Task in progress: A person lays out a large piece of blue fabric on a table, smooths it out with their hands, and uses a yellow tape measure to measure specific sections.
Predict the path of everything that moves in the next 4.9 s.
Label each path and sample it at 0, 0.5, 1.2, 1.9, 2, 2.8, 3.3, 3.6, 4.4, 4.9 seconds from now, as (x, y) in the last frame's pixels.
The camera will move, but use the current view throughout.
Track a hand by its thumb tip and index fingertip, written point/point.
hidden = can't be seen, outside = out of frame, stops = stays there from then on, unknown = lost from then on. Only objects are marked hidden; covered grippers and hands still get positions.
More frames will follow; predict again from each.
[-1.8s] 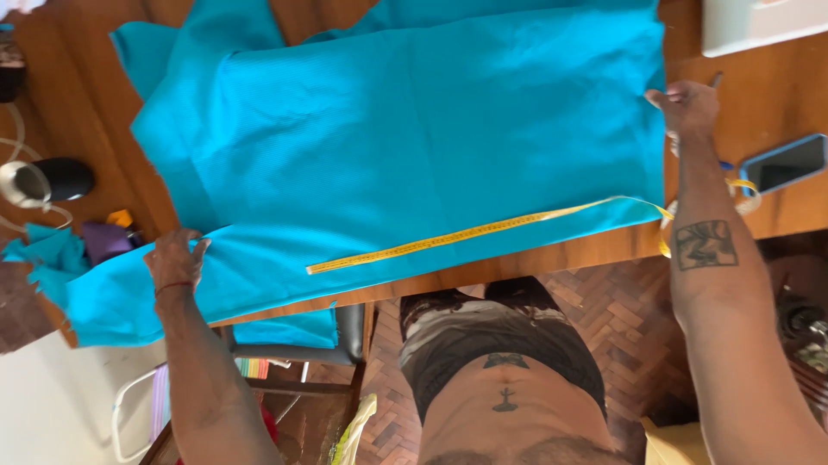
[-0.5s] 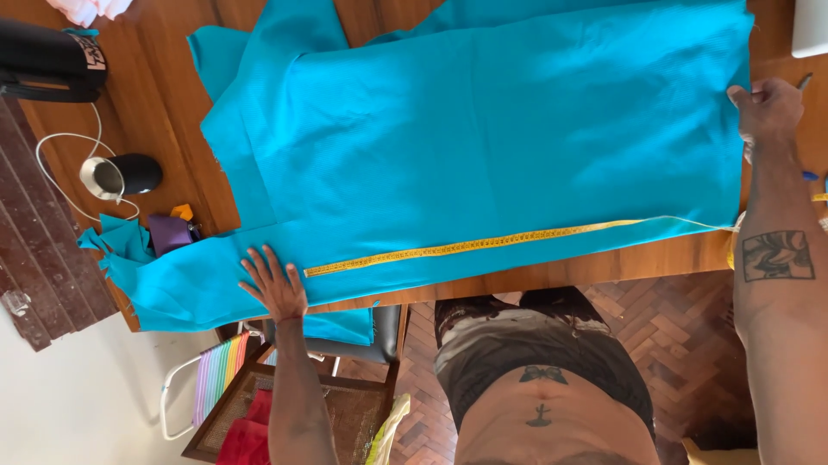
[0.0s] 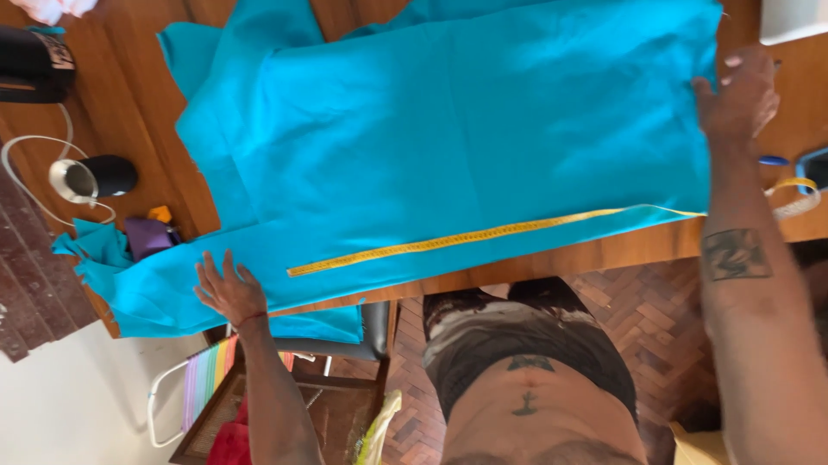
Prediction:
large blue fabric: (446, 149) (440, 147) (431, 148) (442, 148) (442, 146) (442, 146) (442, 146) (442, 146) (427, 164) (430, 166)
yellow tape measure: (530, 225) (537, 227) (534, 215) (539, 216) (541, 213) (585, 219) (584, 222) (572, 225) stops
gray ballpoint pen: (775, 66) (753, 103) stops
left hand: (246, 266)/(231, 251) (361, 260)/(359, 240) (340, 263)/(320, 256) (341, 261)/(318, 250) (342, 261)/(316, 250) (359, 270)/(355, 263) (357, 277)/(342, 274) (352, 290)/(334, 291) (300, 296)/(300, 308) (294, 292)/(284, 299)
right hand: (694, 75)/(723, 63) (633, 212)/(642, 209) (694, 170)/(719, 162) (727, 121)/(716, 100) (726, 115)/(720, 92) (725, 194)/(726, 193) (721, 192)/(740, 177) (631, 232)/(626, 224) (502, 264)/(508, 258) (501, 264)/(508, 259)

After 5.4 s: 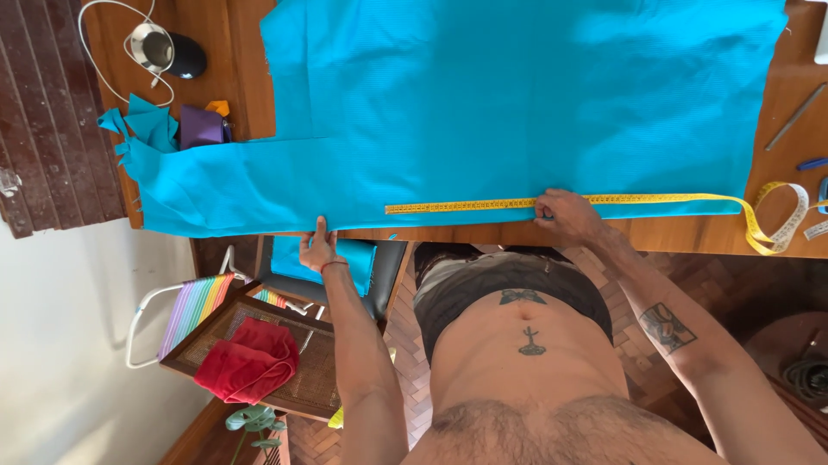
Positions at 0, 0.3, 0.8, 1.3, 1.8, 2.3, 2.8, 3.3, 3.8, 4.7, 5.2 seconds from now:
left hand: (320, 216)/(312, 227) (318, 217)/(308, 221) (379, 216)/(353, 206) (514, 232)/(530, 220) (513, 241)/(528, 227) (531, 230)/(541, 221) (546, 214)/(543, 210) (547, 213)/(545, 207) (560, 212)/(560, 210) (509, 235)/(504, 221) (414, 179)/(391, 160)
right hand: (534, 220)/(541, 216) (534, 221)/(541, 215) (547, 240)/(538, 221) (579, 244)/(572, 220) (587, 244)/(580, 220) (641, 227)/(644, 213) (648, 203)/(652, 199) (651, 212)/(659, 207) (650, 203)/(653, 205) (681, 224)/(690, 218) (689, 197)/(696, 178)

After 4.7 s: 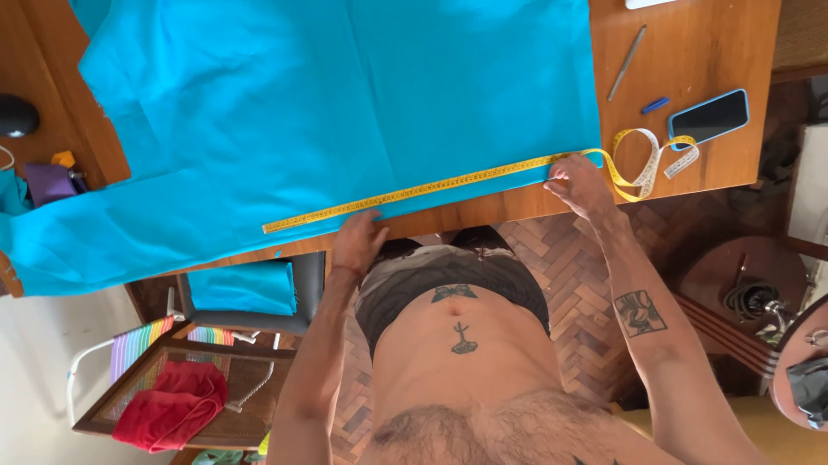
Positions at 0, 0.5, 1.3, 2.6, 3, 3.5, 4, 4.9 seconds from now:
large blue fabric: (330, 110) (330, 110) (312, 91) (314, 89) (326, 84) (341, 77) (343, 82) (329, 103)
left hand: (388, 228)/(380, 215) (273, 192)/(243, 178) (218, 196)/(187, 185) (260, 69)/(230, 24) (260, 34)/outside outside outside (407, 89)/(401, 46)
right hand: (543, 185)/(549, 178) (536, 158)/(537, 139) (488, 154)/(496, 119) (367, 18)/outside (401, 1)/outside outside outside outside

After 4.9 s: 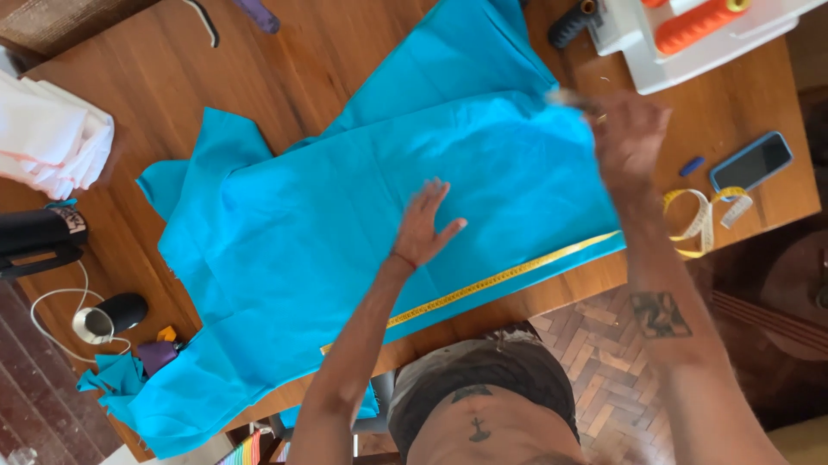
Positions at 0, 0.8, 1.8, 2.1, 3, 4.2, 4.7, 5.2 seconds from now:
yellow-handled scissors: (585, 107) (490, 342) (690, 243) (686, 243) (682, 238) (672, 229) (661, 229) (659, 230)
left hand: (462, 219)/(446, 182) (479, 320)/(497, 319) (616, 236)/(613, 196) (615, 241)/(614, 192) (619, 240)/(617, 193) (621, 230)/(612, 190) (625, 231)/(613, 178) (627, 232)/(609, 174)
right hand: (577, 107)/(589, 105) (515, 362)/(508, 343) (714, 269)/(705, 241) (715, 261)/(698, 234) (712, 254)/(698, 230) (708, 236)/(685, 215) (700, 244)/(681, 217) (694, 252)/(678, 217)

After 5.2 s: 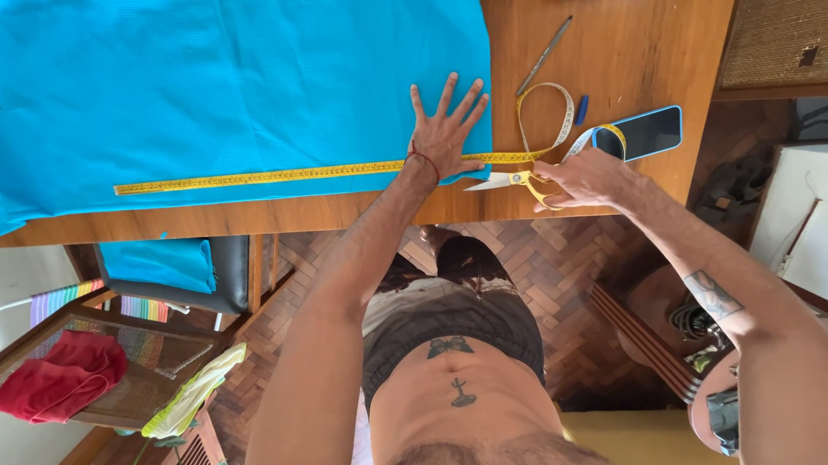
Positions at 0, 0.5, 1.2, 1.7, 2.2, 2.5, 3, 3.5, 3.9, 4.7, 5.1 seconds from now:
yellow-handled scissors: (517, 178) (511, 180) (507, 180) (503, 178) (499, 180) (487, 185) (470, 184) (462, 185) (453, 187) (437, 191) (435, 199)
left hand: (488, 171)/(489, 95) (482, 166)/(491, 97) (480, 167)/(490, 96) (471, 169)/(484, 94) (473, 169)/(484, 93) (472, 168)/(482, 93) stops
right hand: (542, 214)/(545, 173) (537, 211)/(540, 173) (534, 207)/(535, 172) (526, 210)/(532, 170) (522, 208)/(522, 175) (502, 212)/(508, 176) (493, 211)/(501, 180) (483, 211)/(486, 180) (474, 211)/(476, 181) (444, 214)/(450, 182) (446, 218)/(437, 184)

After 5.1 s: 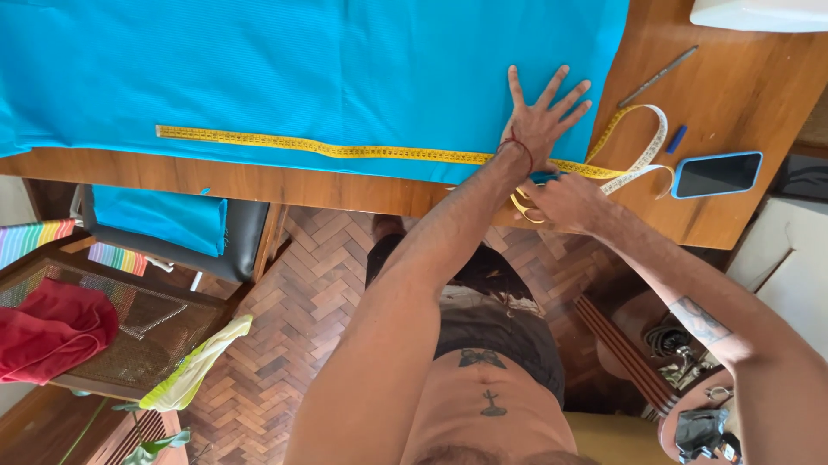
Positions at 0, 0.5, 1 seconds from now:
yellow-handled scissors: (516, 196) (499, 192) (501, 188)
left hand: (557, 173)/(592, 100) (536, 159)/(554, 95) (500, 210)/(520, 153)

